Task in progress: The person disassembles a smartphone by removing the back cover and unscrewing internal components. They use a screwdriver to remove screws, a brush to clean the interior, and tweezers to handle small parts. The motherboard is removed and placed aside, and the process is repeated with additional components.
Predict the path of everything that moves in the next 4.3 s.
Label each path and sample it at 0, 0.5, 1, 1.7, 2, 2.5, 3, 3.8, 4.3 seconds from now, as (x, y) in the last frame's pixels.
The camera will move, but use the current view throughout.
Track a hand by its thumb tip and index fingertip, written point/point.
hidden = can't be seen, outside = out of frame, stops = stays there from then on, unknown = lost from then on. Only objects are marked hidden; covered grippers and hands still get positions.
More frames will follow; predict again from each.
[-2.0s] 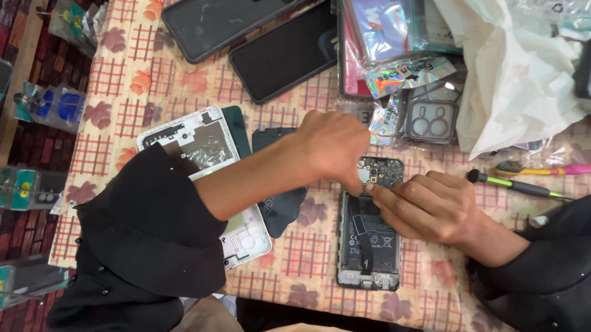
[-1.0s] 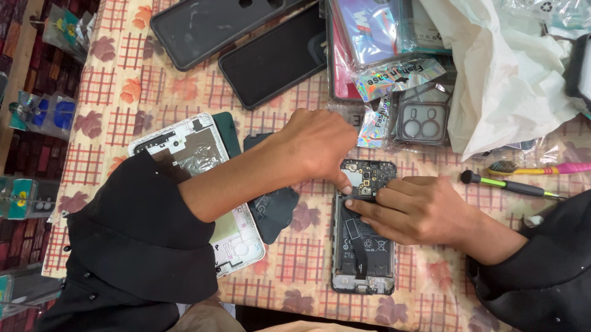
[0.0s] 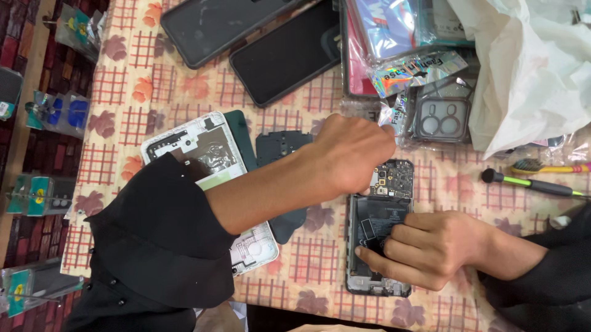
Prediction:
black plastic motherboard cover: (282, 147) (282, 147) (282, 147) (297, 157) (303, 161) (409, 184) (408, 184) (391, 183) (384, 188)
green and black screwdriver: (537, 184) (537, 184) (537, 184) (537, 184) (537, 184) (537, 184) (509, 184) (508, 170) (458, 177)
left hand: (363, 179)/(371, 153) (361, 197)/(364, 155) (353, 197)/(378, 135) (334, 176)/(359, 118) (290, 181)/(291, 134) (363, 198)/(375, 154) (373, 201)/(381, 158) (376, 198)/(374, 168) (373, 203)/(369, 173)
right hand: (389, 251)/(366, 243) (400, 262)/(369, 241) (400, 258)/(368, 236) (388, 242)/(376, 236) (386, 242)/(376, 232) (557, 169)/(550, 154) (512, 199)/(529, 188) (489, 179)/outside (442, 183)/(528, 177)

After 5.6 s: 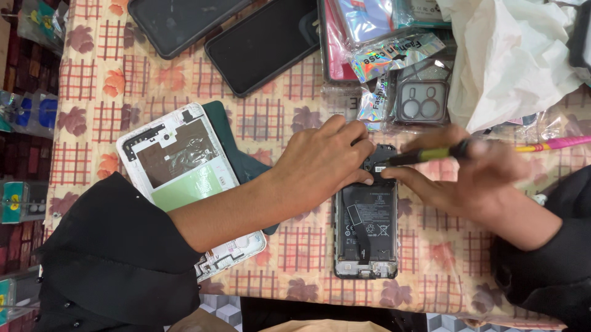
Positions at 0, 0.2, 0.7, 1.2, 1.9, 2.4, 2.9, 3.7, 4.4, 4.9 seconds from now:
green and black screwdriver: (423, 156) (424, 155) (408, 150) (395, 170) (406, 156) (427, 163) (444, 155) stops
left hand: (367, 185)/(362, 154) (367, 185)/(363, 154) (365, 183)/(364, 151) (358, 178)/(363, 156) (348, 162)/(368, 153) (350, 182)/(366, 151) (346, 189)/(366, 137) (351, 192)/(355, 163) (354, 188)/(356, 162) (355, 187)/(356, 160)
right hand: (391, 166)/(454, 133) (397, 156)/(450, 134) (396, 171)/(429, 149) (401, 178)/(412, 167) (395, 172)/(438, 143) (408, 159)/(474, 129) (402, 168)/(435, 143) (412, 157)/(470, 156) (419, 156)/(488, 156) (419, 153)/(488, 154)

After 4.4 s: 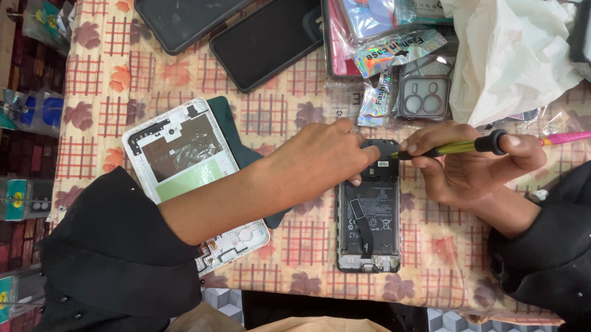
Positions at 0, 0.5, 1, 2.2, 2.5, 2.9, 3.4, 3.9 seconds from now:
green and black screwdriver: (446, 148) (446, 149) (444, 152) (431, 147) (425, 151) (425, 145) (418, 152) (426, 155)
right hand: (419, 151)/(486, 149) (419, 149)/(487, 148) (420, 155)/(481, 152) (406, 152)/(464, 128) (400, 159)/(454, 137) (404, 156)/(462, 127) (403, 166)/(452, 145) (396, 164)/(465, 142)

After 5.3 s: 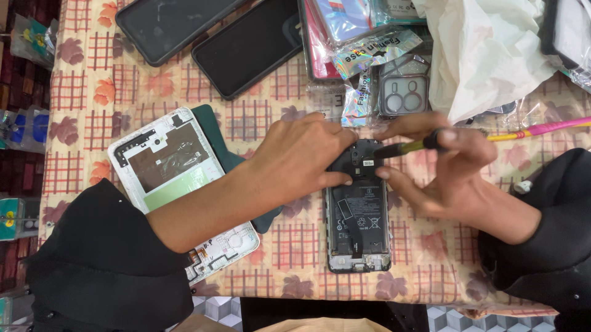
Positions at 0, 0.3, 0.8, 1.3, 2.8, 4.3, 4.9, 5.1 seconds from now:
black plastic motherboard cover: (359, 160) (359, 159) (358, 156) (303, 109) (264, 127) (260, 119) stops
green and black screwdriver: (404, 148) (412, 153) (437, 188) (403, 233) (408, 200) (425, 182) (441, 191) (430, 205)
left hand: (347, 185)/(344, 146) (345, 187)/(344, 143) (350, 177)/(352, 141) (304, 117)/(303, 96) (253, 136)/(265, 101) (334, 193)/(346, 141) (333, 195)/(357, 155) (332, 195)/(357, 156)
right hand: (391, 164)/(443, 147) (392, 161)/(457, 150) (505, 211)/(408, 174) (430, 278)/(432, 273) (433, 223)/(396, 180) (389, 175)/(395, 170) (414, 178)/(403, 183) (405, 189)/(399, 190)

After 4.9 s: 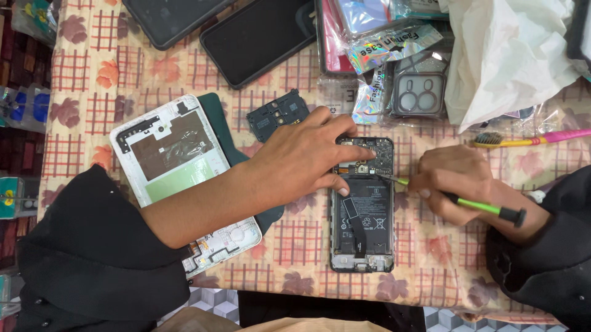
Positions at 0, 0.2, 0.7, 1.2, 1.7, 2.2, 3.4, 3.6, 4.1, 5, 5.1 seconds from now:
green and black screwdriver: (454, 198) (443, 211) (435, 212) (419, 202) (412, 184) (408, 154) (485, 174) (471, 153) (455, 188) stops
phone motherboard: (369, 157) (369, 157) (369, 157) (369, 157) (369, 157) (367, 157) (322, 94) (268, 93) (257, 94) stops
yellow and pink toothbrush: (539, 139) (539, 139) (539, 139) (539, 139) (539, 139) (539, 139) (539, 139) (539, 139) (539, 139) (408, 147) (402, 157)
left hand: (345, 197)/(372, 157) (344, 196)/(372, 158) (343, 196)/(370, 158) (335, 188)/(373, 159) (337, 185)/(373, 159) (343, 190)/(356, 135) (322, 110)/(321, 87) (265, 89)/(262, 69) (241, 85)/(239, 65) (316, 254)/(331, 209) (319, 253)/(330, 209)
right hand: (429, 184)/(418, 188) (419, 195)/(414, 195) (408, 200)/(405, 197) (405, 200)/(389, 193) (394, 206)/(386, 188) (394, 166)/(391, 145) (432, 174)/(452, 146) (447, 178)/(453, 154) (528, 154)/(534, 115) (420, 162)/(405, 146) (416, 173)/(397, 157)

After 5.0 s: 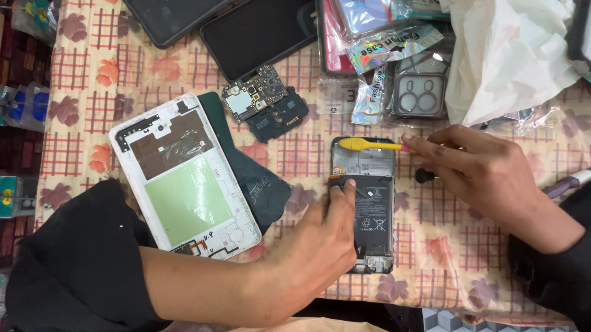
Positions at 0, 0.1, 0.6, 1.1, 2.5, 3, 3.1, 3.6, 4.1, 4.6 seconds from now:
yellow and pink toothbrush: (411, 148) (405, 158) (414, 170) (438, 159) (411, 175) (402, 178) (414, 148) (416, 159) (411, 166) (439, 147)
left hand: (317, 255)/(333, 210) (320, 254)/(332, 210) (339, 284)/(316, 227) (335, 249)/(321, 218) (330, 266)/(314, 217) (331, 267)/(316, 215) (330, 263)/(315, 217) (333, 262)/(318, 219) (331, 247)/(324, 216) (336, 256)/(319, 220)
right hand: (423, 163)/(408, 147) (419, 175)/(399, 158) (435, 171)/(431, 170) (456, 160)/(439, 147) (421, 171)/(406, 158) (415, 171)/(396, 160) (421, 166)/(402, 148) (425, 170)/(408, 153) (426, 173)/(417, 167) (453, 171)/(437, 156)

